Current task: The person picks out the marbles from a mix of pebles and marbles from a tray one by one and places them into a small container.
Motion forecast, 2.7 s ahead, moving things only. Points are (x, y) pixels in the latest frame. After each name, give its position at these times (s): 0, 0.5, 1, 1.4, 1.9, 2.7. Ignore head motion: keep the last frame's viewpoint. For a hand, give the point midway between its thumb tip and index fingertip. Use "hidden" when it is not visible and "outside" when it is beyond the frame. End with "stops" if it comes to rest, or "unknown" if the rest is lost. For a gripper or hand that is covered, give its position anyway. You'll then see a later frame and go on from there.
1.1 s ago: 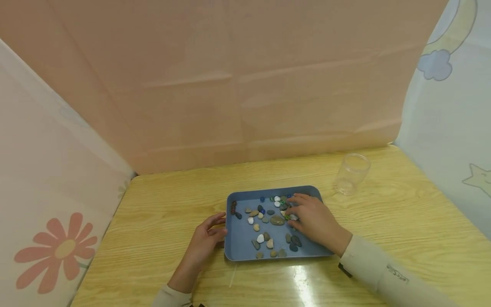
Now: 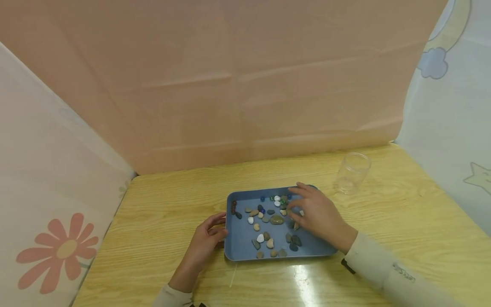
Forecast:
yellow-green glass marble: (288, 211) (299, 205) (313, 188) (328, 174) (348, 164) (347, 192)
right hand: (294, 217) (304, 211) (320, 193) (336, 178) (355, 168) (366, 164)

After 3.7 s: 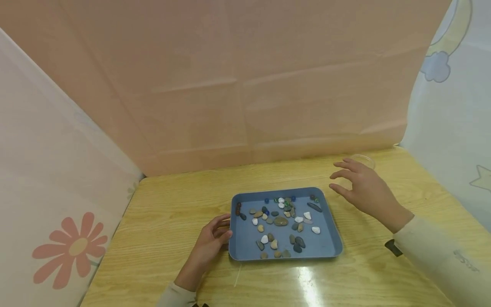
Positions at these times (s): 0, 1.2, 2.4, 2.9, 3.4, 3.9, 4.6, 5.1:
pale green glass marble: (317, 201) hidden hidden (309, 193) (309, 192) (314, 187) (324, 177) (334, 170)
right hand: (338, 185) (318, 201) (320, 202) (313, 198) (314, 196) (320, 191) (331, 181) (341, 174)

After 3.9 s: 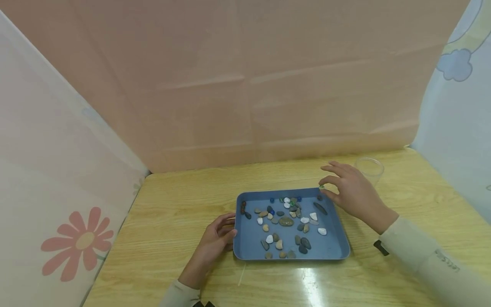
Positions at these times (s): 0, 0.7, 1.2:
pale green glass marble: (321, 188) (332, 178) (343, 171)
right hand: (327, 192) (339, 182) (349, 175)

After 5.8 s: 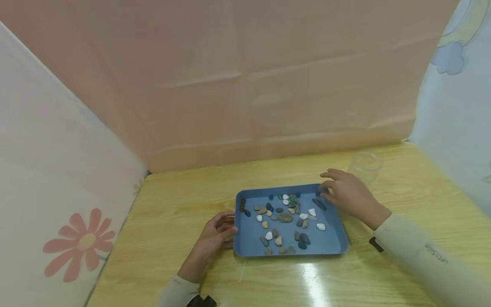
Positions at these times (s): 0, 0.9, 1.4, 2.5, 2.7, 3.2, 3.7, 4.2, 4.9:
dark reddish glass marble: (318, 194) (318, 196) (319, 195) (323, 187) (324, 186) (326, 180) (335, 174) (344, 171) (356, 163)
right hand: (327, 196) (326, 201) (325, 200) (330, 192) (331, 190) (333, 185) (341, 179) (352, 175) (364, 169)

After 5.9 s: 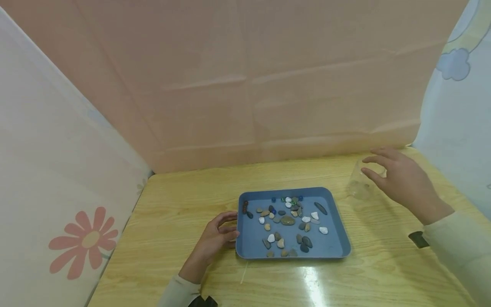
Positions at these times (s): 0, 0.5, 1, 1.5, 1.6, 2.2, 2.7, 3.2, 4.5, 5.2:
green swirl glass marble: (295, 204) (295, 204) (295, 204) (295, 204) (295, 204) (294, 204) hidden hidden (308, 193) (324, 180)
right hand: (371, 168) (342, 184) (314, 198) (305, 203) (305, 204) (301, 207) (301, 210) (302, 211) (314, 197) (331, 184)

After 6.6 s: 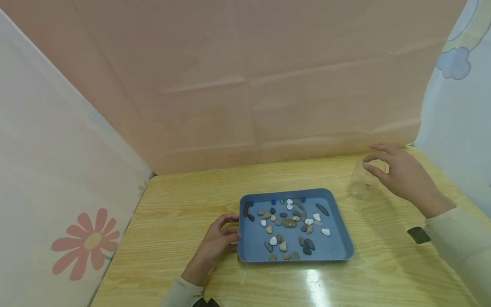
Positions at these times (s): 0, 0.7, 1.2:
right hand: (373, 167) (374, 168) (353, 169)

